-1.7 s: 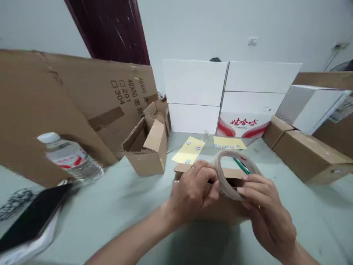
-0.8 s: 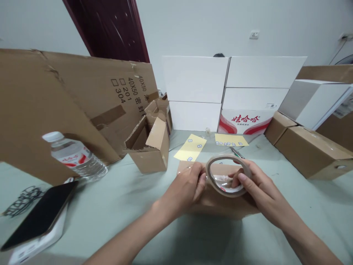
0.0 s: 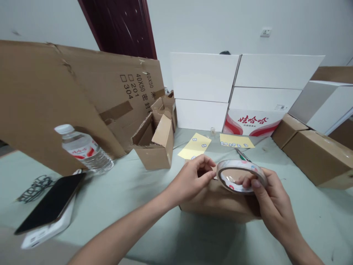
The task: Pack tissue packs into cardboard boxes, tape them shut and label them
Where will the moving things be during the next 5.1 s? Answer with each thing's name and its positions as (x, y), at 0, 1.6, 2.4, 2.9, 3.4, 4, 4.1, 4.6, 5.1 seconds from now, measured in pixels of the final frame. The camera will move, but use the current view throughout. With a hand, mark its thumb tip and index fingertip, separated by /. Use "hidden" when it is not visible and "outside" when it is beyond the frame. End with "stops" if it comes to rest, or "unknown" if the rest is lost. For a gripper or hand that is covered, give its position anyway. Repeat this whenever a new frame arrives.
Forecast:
clear tape roll: hidden hidden (172, 197) (174, 194) (190, 183) (222, 161) (225, 160) (237, 161) (244, 167)
green utility knife: (243, 156) (243, 156) (228, 154) (220, 167) (220, 169) (243, 166) (249, 169) (256, 170) (256, 170)
small brown cardboard box: (220, 194) (220, 194) (220, 194) (220, 194) (220, 194) (220, 194) (220, 194) (228, 194) (215, 209)
left hand: (215, 172)/(215, 170) (216, 168)/(225, 163) (217, 163)/(222, 162) (214, 161)/(215, 161) (206, 154)/(205, 161) (223, 144)/(219, 152) (225, 145)/(221, 152) (230, 228)/(227, 170) (202, 234)/(217, 183)
right hand: (253, 179)/(248, 178) (247, 150)/(243, 147) (237, 158)/(228, 152) (232, 157)/(222, 156) (236, 162)/(227, 163) (242, 160)/(244, 159) (248, 153)/(244, 155) (236, 154)/(237, 151) (237, 168)/(237, 166)

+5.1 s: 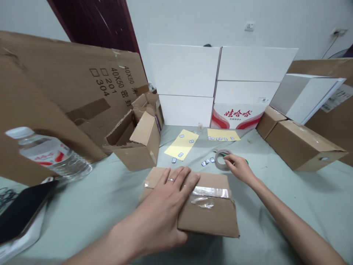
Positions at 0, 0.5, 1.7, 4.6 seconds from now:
small brown cardboard box: (193, 203) (196, 200) (178, 209) hidden
small blue and white label sticker: (212, 160) (206, 164) (202, 209) hidden
left hand: (183, 229)/(200, 178) (198, 230)/(203, 174) (139, 208)/(181, 154) (178, 188)/(174, 159)
right hand: (223, 161)/(224, 160) (203, 163)/(202, 158) (215, 193)/(205, 211) (282, 168)/(288, 149)

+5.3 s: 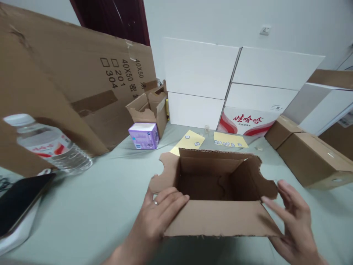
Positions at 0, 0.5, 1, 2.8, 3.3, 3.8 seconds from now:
small brown cardboard box: (215, 193) (181, 182) (186, 184) hidden (172, 193) (179, 194)
left hand: (171, 210)/(184, 198) (147, 200)/(153, 191) (147, 203)/(155, 194) unknown
right hand: (267, 215)/(266, 200) (238, 190)/(236, 171) (238, 191)/(235, 186) (208, 154)/(209, 148) (229, 189)/(222, 181) (226, 192)/(223, 188)

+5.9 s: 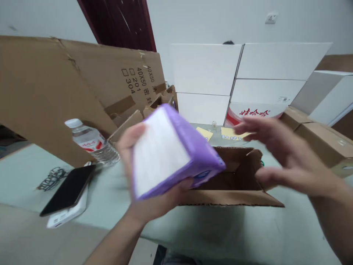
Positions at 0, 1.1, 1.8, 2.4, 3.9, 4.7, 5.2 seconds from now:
clear tape roll: (239, 155) (239, 155) (239, 155) (239, 155) (251, 165) (234, 167) (236, 165)
small brown cardboard box: (232, 178) (232, 178) (222, 180) (222, 182) (226, 183) (222, 185) (226, 186)
right hand: (249, 164)/(244, 118) (260, 153)/(251, 138) (251, 164)/(238, 155) (249, 180)/(240, 173) (264, 171)/(253, 171) (241, 178)/(240, 159) (246, 160)/(244, 152)

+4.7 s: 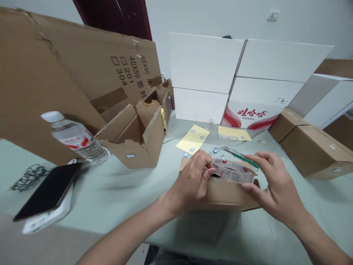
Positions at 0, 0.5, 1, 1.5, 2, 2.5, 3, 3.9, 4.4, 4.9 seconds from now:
clear tape roll: (233, 170) (235, 168) (229, 163) (238, 162) (237, 177) (226, 175) (234, 176) (235, 181) (241, 181) (239, 183)
green utility knife: (243, 158) (243, 158) (243, 158) (243, 158) (243, 158) (243, 158) (243, 158) (267, 157) (274, 176) hidden
left hand: (214, 167)/(212, 175) (215, 171)/(210, 176) (218, 171)/(211, 178) (210, 162)/(209, 173) (207, 173)/(204, 180) (208, 171)/(204, 171) (217, 172)/(224, 160) (220, 172)/(223, 164) (208, 181)/(219, 179) (212, 182)/(219, 172)
right hand: (241, 182)/(239, 162) (246, 164)/(243, 154) (238, 162)/(236, 157) (247, 172)/(252, 151) (260, 186)/(253, 166) (247, 183)/(226, 165) (246, 157)/(229, 143) (256, 157)/(256, 156) (252, 183)/(255, 184) unknown

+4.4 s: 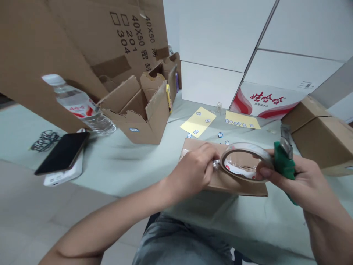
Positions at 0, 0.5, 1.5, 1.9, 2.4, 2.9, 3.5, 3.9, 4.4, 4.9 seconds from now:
clear tape roll: (247, 163) (244, 164) (236, 168) (220, 158) hidden (262, 121) (248, 133) (252, 129) stops
green utility knife: (286, 162) hidden hidden (234, 152) (258, 151) (261, 150) (266, 149) (273, 147) stops
small brown cardboard box: (223, 171) (223, 171) (223, 171) (223, 171) (223, 171) (221, 174) (216, 185) (207, 181) (185, 185) (204, 175)
left hand: (209, 160)/(222, 160) (213, 162)/(222, 153) (226, 153)/(229, 150) (216, 145)/(215, 149) (221, 126)/(214, 136) (244, 154)/(230, 129) (217, 213)/(246, 173) (205, 215)/(240, 184) (138, 196)/(197, 139) (174, 164)/(208, 135)

